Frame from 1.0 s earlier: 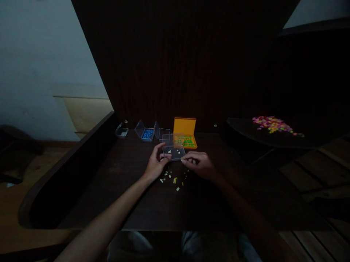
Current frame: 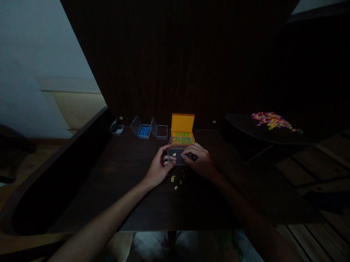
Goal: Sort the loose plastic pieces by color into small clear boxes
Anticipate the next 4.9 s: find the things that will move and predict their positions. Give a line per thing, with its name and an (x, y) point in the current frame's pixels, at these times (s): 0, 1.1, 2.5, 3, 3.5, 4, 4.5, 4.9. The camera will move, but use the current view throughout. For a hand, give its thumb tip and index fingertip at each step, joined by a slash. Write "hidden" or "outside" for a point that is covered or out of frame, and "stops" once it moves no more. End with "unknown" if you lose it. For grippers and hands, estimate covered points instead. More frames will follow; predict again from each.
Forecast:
clear hinged plastic box: (178, 154) (179, 155) (170, 148) (171, 149) stops
left hand: (177, 163)/(171, 147) (178, 163)/(172, 149) (167, 153)/(161, 142) (168, 155)/(162, 144) stops
right hand: (184, 155)/(183, 158) (183, 158)/(181, 159) (173, 174)/(172, 173) (169, 177)/(169, 175) stops

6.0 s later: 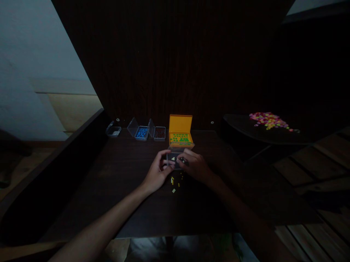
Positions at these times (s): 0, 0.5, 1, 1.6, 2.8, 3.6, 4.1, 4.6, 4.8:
clear hinged plastic box: (176, 158) (177, 158) (176, 157) (173, 155) (167, 150) stops
left hand: (175, 166)/(170, 152) (176, 167)/(171, 153) (173, 164)/(168, 151) (171, 161)/(165, 149) (164, 156)/(158, 145) stops
right hand: (179, 161)/(179, 161) (179, 161)/(179, 161) (181, 160)/(179, 160) (181, 160)/(175, 157) (175, 180)/(172, 181) (178, 183)/(176, 185) (180, 193)/(178, 195) (177, 194)/(174, 192) (178, 193)/(174, 189)

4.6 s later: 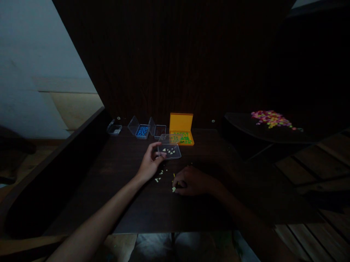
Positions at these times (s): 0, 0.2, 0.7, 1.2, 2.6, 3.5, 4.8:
clear hinged plastic box: (169, 150) (169, 150) (169, 151) (171, 152) (186, 161) (180, 157) (164, 147)
pale yellow square plastic piece: (173, 189) (174, 187) (174, 187) (175, 183) (178, 170) hidden hidden
left hand: (166, 155)/(160, 144) (166, 155)/(160, 145) (167, 156)/(161, 145) (168, 157)/(163, 146) (182, 177)/(180, 159) (176, 167)/(172, 152) (162, 154)/(157, 142)
right hand: (177, 192)/(174, 190) (178, 191)/(174, 187) (177, 191)/(174, 188) (178, 188)/(177, 183) (180, 173)/(179, 170) (182, 169)/(179, 168) (169, 170)/(166, 167)

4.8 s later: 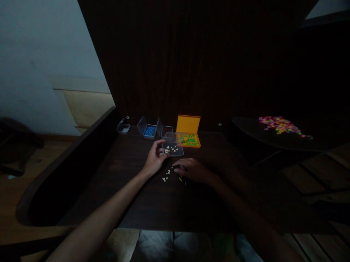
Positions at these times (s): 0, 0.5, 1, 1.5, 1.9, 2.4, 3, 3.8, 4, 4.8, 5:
clear hinged plastic box: (172, 148) (173, 148) (174, 148) (174, 148) (174, 148) (174, 147) (173, 148) (174, 149) (174, 149) (180, 154) (181, 154)
left hand: (170, 154)/(165, 142) (169, 155)/(165, 142) (170, 155)/(166, 143) (170, 155)/(165, 143) (171, 155)/(166, 143) (170, 154)/(165, 142) (170, 154)/(165, 143) (171, 155)/(166, 143) (171, 155)/(167, 144) (177, 161)/(173, 148) (178, 161)/(174, 148)
right hand: (176, 171)/(173, 167) (177, 170)/(179, 171) (179, 170)/(177, 170) (177, 170)/(176, 171) (178, 171)/(178, 172) (178, 171)/(178, 170) (175, 170)/(172, 167) (175, 170)/(174, 170) (175, 170)/(175, 170) (187, 155)/(186, 157) (187, 154)/(186, 156)

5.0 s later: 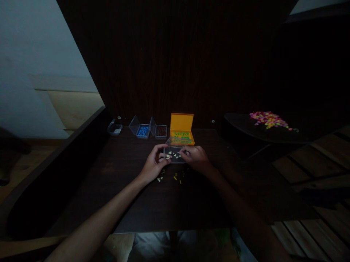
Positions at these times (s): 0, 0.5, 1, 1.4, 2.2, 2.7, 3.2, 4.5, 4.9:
clear hinged plastic box: (174, 153) (176, 155) (176, 154) (174, 153) (171, 151) (167, 147) (167, 147) (172, 152) (174, 153)
left hand: (172, 161)/(167, 147) (173, 162)/(169, 149) (172, 161)/(168, 148) (170, 160)/(166, 147) (168, 157)/(163, 145) (164, 153)/(158, 142) (163, 153)/(159, 142) (169, 159)/(165, 146) (171, 161)/(167, 148)
right hand: (181, 153)/(181, 155) (180, 154)/(180, 156) (180, 155)/(179, 155) (184, 153)/(178, 152) (179, 156)/(174, 156) (165, 175)/(160, 169) (166, 173)/(163, 173) (180, 157)/(176, 157) (181, 158)/(178, 159)

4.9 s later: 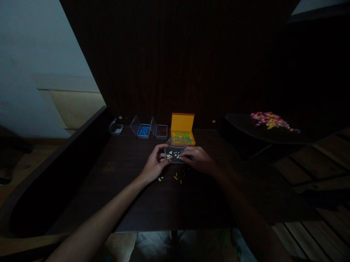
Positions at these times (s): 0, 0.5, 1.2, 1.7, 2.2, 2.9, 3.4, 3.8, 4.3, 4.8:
left hand: (172, 161)/(168, 148) (172, 161)/(168, 147) (171, 159)/(167, 147) (168, 157)/(164, 145) (166, 155)/(162, 144) (166, 155)/(162, 144) (166, 155)/(162, 145) (166, 154)/(161, 144) (165, 155)/(163, 144) (171, 162)/(169, 149)
right hand: (182, 158)/(179, 159) (183, 156)/(179, 155) (186, 155)/(179, 150) (176, 166)/(171, 165) (163, 180)/(163, 179) (165, 175)/(162, 174) (164, 174)/(162, 174) (163, 174)/(160, 174) (164, 173)/(162, 174) (176, 157)/(173, 158)

